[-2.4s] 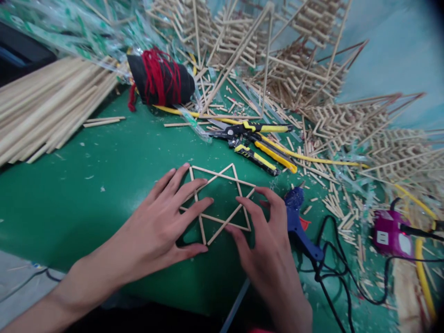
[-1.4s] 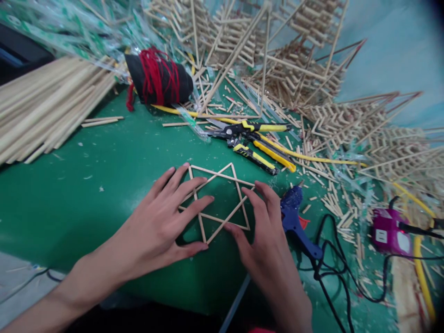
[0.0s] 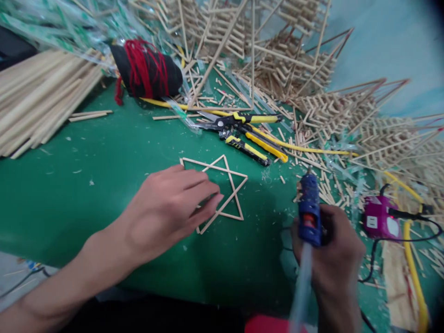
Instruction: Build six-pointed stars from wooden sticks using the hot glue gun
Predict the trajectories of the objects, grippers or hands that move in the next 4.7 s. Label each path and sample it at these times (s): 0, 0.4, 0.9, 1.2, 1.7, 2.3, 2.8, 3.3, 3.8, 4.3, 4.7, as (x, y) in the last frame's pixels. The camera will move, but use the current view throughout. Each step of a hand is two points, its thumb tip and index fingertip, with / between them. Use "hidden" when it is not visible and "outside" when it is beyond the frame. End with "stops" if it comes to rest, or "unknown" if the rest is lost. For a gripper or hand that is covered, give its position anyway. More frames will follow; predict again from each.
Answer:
blue hot glue gun: (309, 211) (289, 230) (290, 229) (294, 233) (288, 228) (286, 225) (286, 225) (286, 223) (287, 224) (288, 231) (281, 242)
thin wooden stick: (224, 205) (232, 196) (232, 196) (232, 196) (207, 172) (202, 165) (201, 163) stops
left hand: (217, 197)/(215, 199) (233, 194)/(220, 201) (232, 200)/(223, 203) (230, 194)/(223, 204) (211, 163)/(201, 177) (207, 156)/(196, 170) (206, 155)/(193, 172) stops
right hand: (295, 218)/(305, 212) (263, 224)/(269, 231) (269, 226)/(275, 234) (269, 229)/(279, 238) (268, 226)/(274, 234) (268, 226)/(281, 235) (267, 226)/(277, 234) (266, 225)/(282, 234) (269, 226)/(284, 235) (269, 231)/(281, 243) (268, 243)/(278, 254)

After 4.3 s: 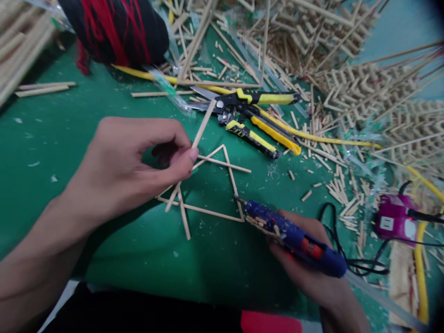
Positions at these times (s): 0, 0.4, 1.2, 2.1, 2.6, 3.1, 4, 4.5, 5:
blue hot glue gun: (296, 239) (287, 251) (280, 257) (281, 255) (292, 264) (318, 248) (394, 199) (379, 194) (365, 190)
thin wooden stick: (190, 155) (189, 155) (189, 156) (189, 157) (188, 155) (238, 96) (232, 78) (236, 74) (233, 77)
left hand: (200, 143)/(181, 164) (197, 147)/(180, 164) (197, 148)/(180, 164) (194, 150)/(179, 165) (193, 151)/(181, 165) (245, 80)/(258, 78) (244, 71)/(254, 87) (244, 67)/(250, 83) (240, 70)/(246, 90)
right hand: (273, 237)/(287, 252) (272, 252)/(283, 267) (264, 259)/(270, 273) (265, 260)/(273, 275) (266, 259)/(279, 277) unknown

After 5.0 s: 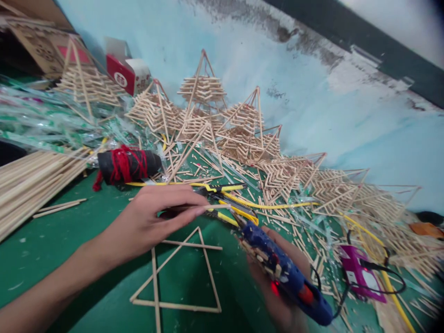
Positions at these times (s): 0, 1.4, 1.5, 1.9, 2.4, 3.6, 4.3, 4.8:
blue hot glue gun: (284, 271) (285, 267) (285, 268) (282, 266) (278, 261) (267, 297) (269, 304) (269, 304)
thin wooden stick: (198, 209) (198, 208) (199, 209) (198, 208) (196, 206) (205, 264) (207, 281) (213, 304)
left hand: (201, 207)/(207, 212) (197, 207)/(209, 210) (198, 207)/(209, 211) (198, 206)/(207, 210) (200, 205)/(203, 215) (223, 267)/(208, 257) (224, 275)/(214, 277) (210, 321)/(200, 315)
right hand: (248, 253)/(261, 273) (248, 249)/(265, 272) (249, 249)/(264, 272) (246, 249)/(263, 272) (245, 244)/(259, 267) (282, 322)/(274, 296) outside/(182, 316) outside

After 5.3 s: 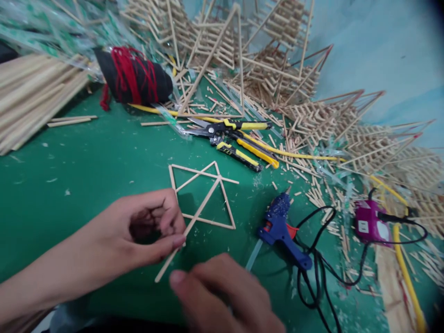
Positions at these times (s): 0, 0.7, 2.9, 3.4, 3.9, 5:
thin wooden stick: (188, 229) (223, 213) (218, 211) stops
thin wooden stick: (174, 188) (174, 188) (174, 188) (174, 188) (174, 188) (178, 196)
left hand: (185, 240)/(158, 234) (189, 262)/(204, 253) (185, 248)/(200, 247) (184, 245)/(202, 245) unknown
right hand: (213, 271)/(188, 271) (228, 217)/(215, 216) (228, 211)/(216, 213) (229, 209)/(217, 213) (228, 209)/(216, 213) (242, 217)/(233, 208)

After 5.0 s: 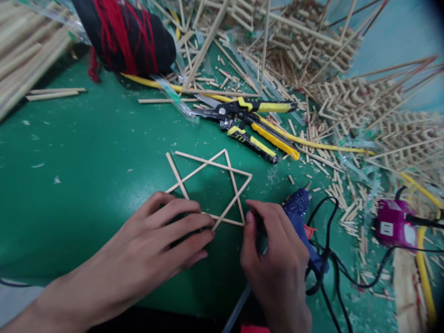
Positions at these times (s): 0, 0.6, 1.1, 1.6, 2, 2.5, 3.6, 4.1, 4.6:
thin wooden stick: (183, 190) (184, 190) (184, 190) (187, 196) (187, 195) (187, 197) (184, 198) (185, 198) (179, 174)
left hand: (206, 243)/(217, 236) (208, 241)/(214, 237) (210, 235)/(212, 237) (186, 206)/(185, 174) (196, 203)/(185, 155) (195, 203)/(191, 163) stops
right hand: (255, 215)/(245, 205) (237, 206)/(243, 184) (233, 205)/(241, 186) (244, 213)/(248, 192) (216, 237)/(235, 201) (209, 239)/(231, 200) (202, 237)/(231, 198) (203, 236)/(229, 198) (234, 236)/(247, 208)

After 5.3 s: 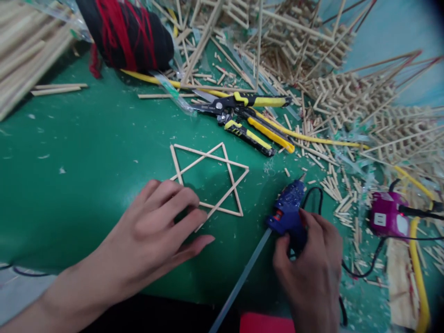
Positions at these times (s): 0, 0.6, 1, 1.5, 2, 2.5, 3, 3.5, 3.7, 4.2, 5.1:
blue hot glue gun: (290, 215) (323, 231) (274, 271) (258, 280) (251, 275) (248, 272) (250, 272) (252, 276) (257, 278) (255, 293) (255, 182)
thin wooden stick: (178, 174) (178, 174) (178, 174) (178, 174) (178, 174) (178, 174) (178, 174) (178, 174) (178, 174) (176, 184) (167, 188)
left hand: (205, 223)/(204, 222) (206, 216)/(199, 220) (205, 211)/(200, 219) (206, 210)/(201, 220) (207, 210)/(202, 220) (207, 208)/(202, 219) (209, 209)/(202, 220) (208, 211)/(202, 220) (207, 211)/(202, 220) (192, 230)/(193, 215) (163, 206)/(176, 207)
right hand: (286, 231)/(297, 208) (296, 221)/(316, 226) (271, 270)/(277, 267) (266, 252)/(265, 270) (263, 243)/(261, 267) (260, 242)/(260, 266) (261, 243)/(261, 268) (263, 241)/(262, 267) (267, 246)/(268, 272) (266, 261)/(267, 286) (246, 209)/(246, 214)

